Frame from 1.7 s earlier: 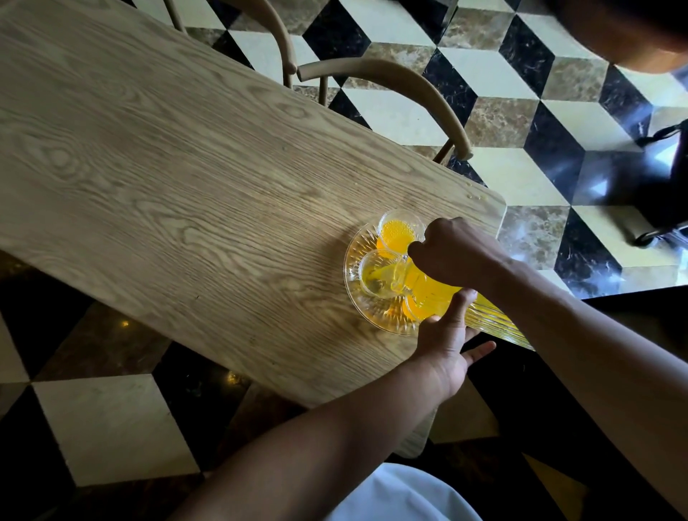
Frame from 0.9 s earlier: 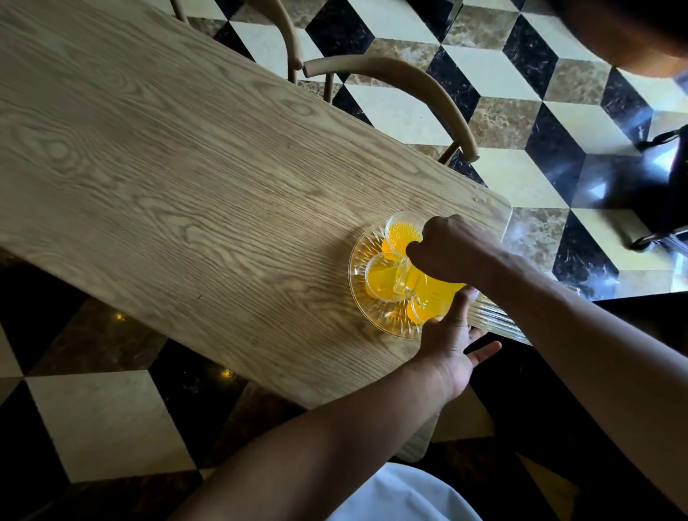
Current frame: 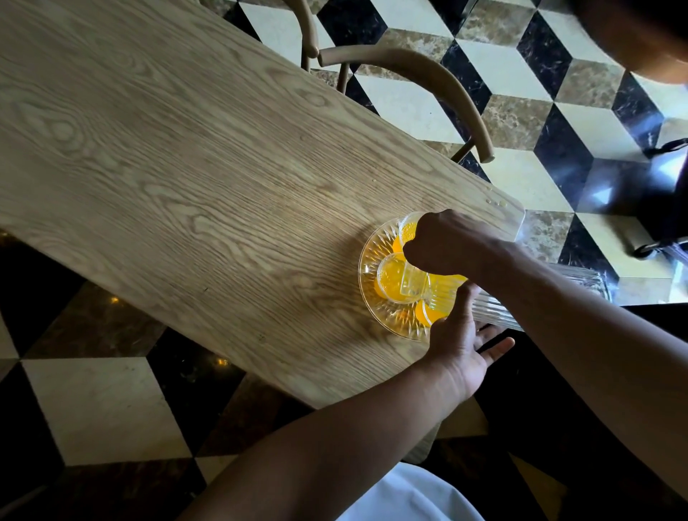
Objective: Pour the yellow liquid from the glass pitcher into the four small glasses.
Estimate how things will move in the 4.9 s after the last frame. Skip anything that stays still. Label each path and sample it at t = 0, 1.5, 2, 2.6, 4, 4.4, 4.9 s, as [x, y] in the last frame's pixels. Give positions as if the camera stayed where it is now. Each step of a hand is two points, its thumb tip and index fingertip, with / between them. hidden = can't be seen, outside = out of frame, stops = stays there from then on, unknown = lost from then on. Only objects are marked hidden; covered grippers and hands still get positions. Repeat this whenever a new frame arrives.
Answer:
ribbed glass pitcher: [478, 294] [515, 339] [529, 417] [406, 402] [323, 173] [325, 181] [325, 181]
right hand: [415, 243]/[432, 252] [517, 268]/[536, 303] [553, 349]/[557, 391] [428, 352]/[421, 393] [298, 187]/[293, 185] [290, 209]/[291, 200] [286, 216]/[293, 194]

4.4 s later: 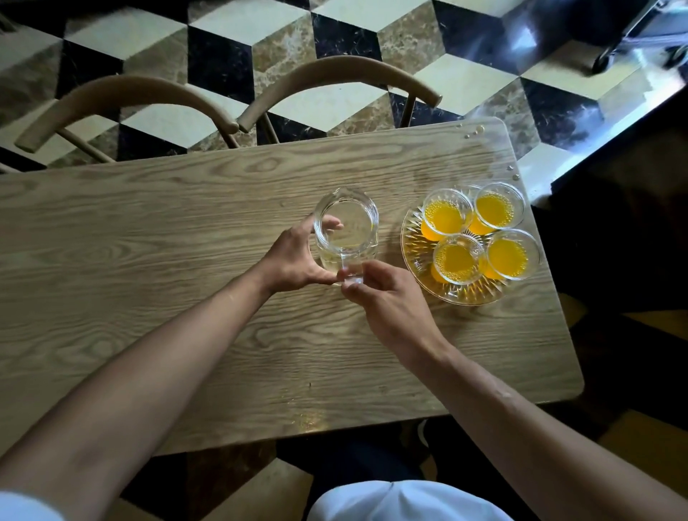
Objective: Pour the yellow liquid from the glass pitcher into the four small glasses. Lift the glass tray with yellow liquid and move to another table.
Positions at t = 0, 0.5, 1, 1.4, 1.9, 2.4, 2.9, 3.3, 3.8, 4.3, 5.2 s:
left hand: [349, 279]/[339, 228] [345, 282]/[335, 228] [336, 288]/[329, 217] [328, 293]/[299, 218] [323, 312]/[299, 275] [421, 332]/[415, 312] [414, 298]/[412, 289] [399, 274]/[396, 265] [394, 255]/[380, 249] [393, 250]/[387, 247] [394, 258]/[397, 250]
right hand: [343, 286]/[337, 277] [346, 294]/[335, 271] [346, 291]/[340, 269] [387, 290]/[386, 258] [499, 302]/[495, 265] [598, 291]/[588, 261] [573, 259]/[571, 248] [540, 251]/[539, 247] [516, 231]/[515, 236] [511, 236]/[514, 241] [518, 238]/[519, 243]

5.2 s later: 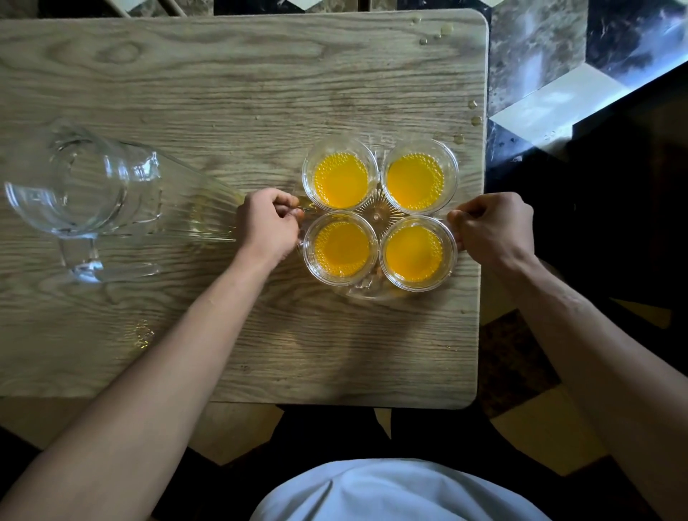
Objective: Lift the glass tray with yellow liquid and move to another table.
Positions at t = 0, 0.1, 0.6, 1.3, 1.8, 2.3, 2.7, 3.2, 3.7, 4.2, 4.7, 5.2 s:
round glass tray with four small glasses: [377, 217] [378, 220] [375, 258] [361, 319] [308, 405] [196, 517] outside outside outside outside outside outside
left hand: [295, 213]/[297, 204] [293, 216]/[296, 207] [288, 246]/[291, 242] [273, 321]/[271, 323] [238, 443]/[235, 440] outside outside outside outside outside outside outside
right hand: [454, 210]/[453, 218] [455, 214]/[455, 220] [455, 248]/[455, 256] [446, 288]/[442, 288] [378, 330]/[371, 337] [233, 416]/[233, 427] [121, 490]/[122, 501] outside outside outside outside outside

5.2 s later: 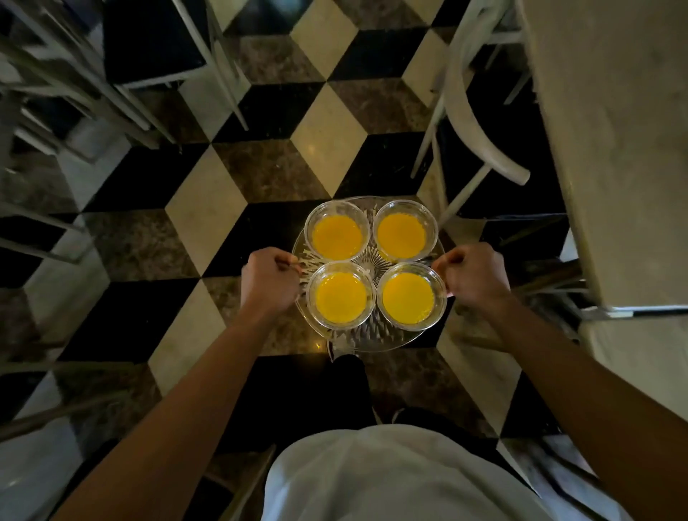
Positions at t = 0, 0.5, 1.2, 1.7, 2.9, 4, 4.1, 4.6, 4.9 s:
round glass tray with four small glasses: [371, 272] [338, 188] [339, 72] outside outside outside outside outside outside
left hand: [291, 268]/[298, 264] [269, 194]/[275, 185] [282, 79]/[284, 72] [290, 7]/[293, 2] outside outside outside outside outside
right hand: [445, 267]/[435, 269] [410, 185]/[399, 186] [400, 54]/[393, 57] outside outside outside outside outside outside

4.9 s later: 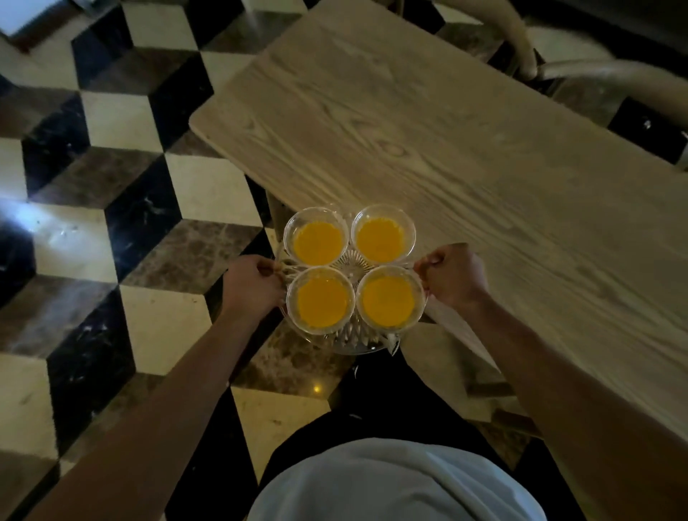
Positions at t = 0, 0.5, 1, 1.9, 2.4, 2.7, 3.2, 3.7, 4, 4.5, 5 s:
round glass tray with four small glasses: [350, 277] [387, 209] [417, 169] [440, 154] [448, 160] [450, 162] [451, 164] [450, 167] [450, 168] [450, 168] [452, 163]
left hand: [278, 274]/[281, 273] [321, 192]/[324, 188] [355, 141]/[368, 133] [398, 118]/[398, 123] [407, 121]/[409, 126] [412, 128]/[414, 129] [412, 130]/[412, 131] [411, 135]/[412, 136] [411, 135]/[412, 136] [406, 136]/[410, 138] [405, 134]/[406, 133]
right hand: [421, 264]/[421, 271] [458, 207]/[456, 216] [479, 195]/[473, 199] [489, 191]/[482, 187] [494, 192]/[489, 192] [496, 196]/[491, 192] [496, 194]/[492, 194] [496, 196]/[490, 197] [497, 197]/[491, 198] [497, 200]/[486, 203] [496, 200]/[498, 199]

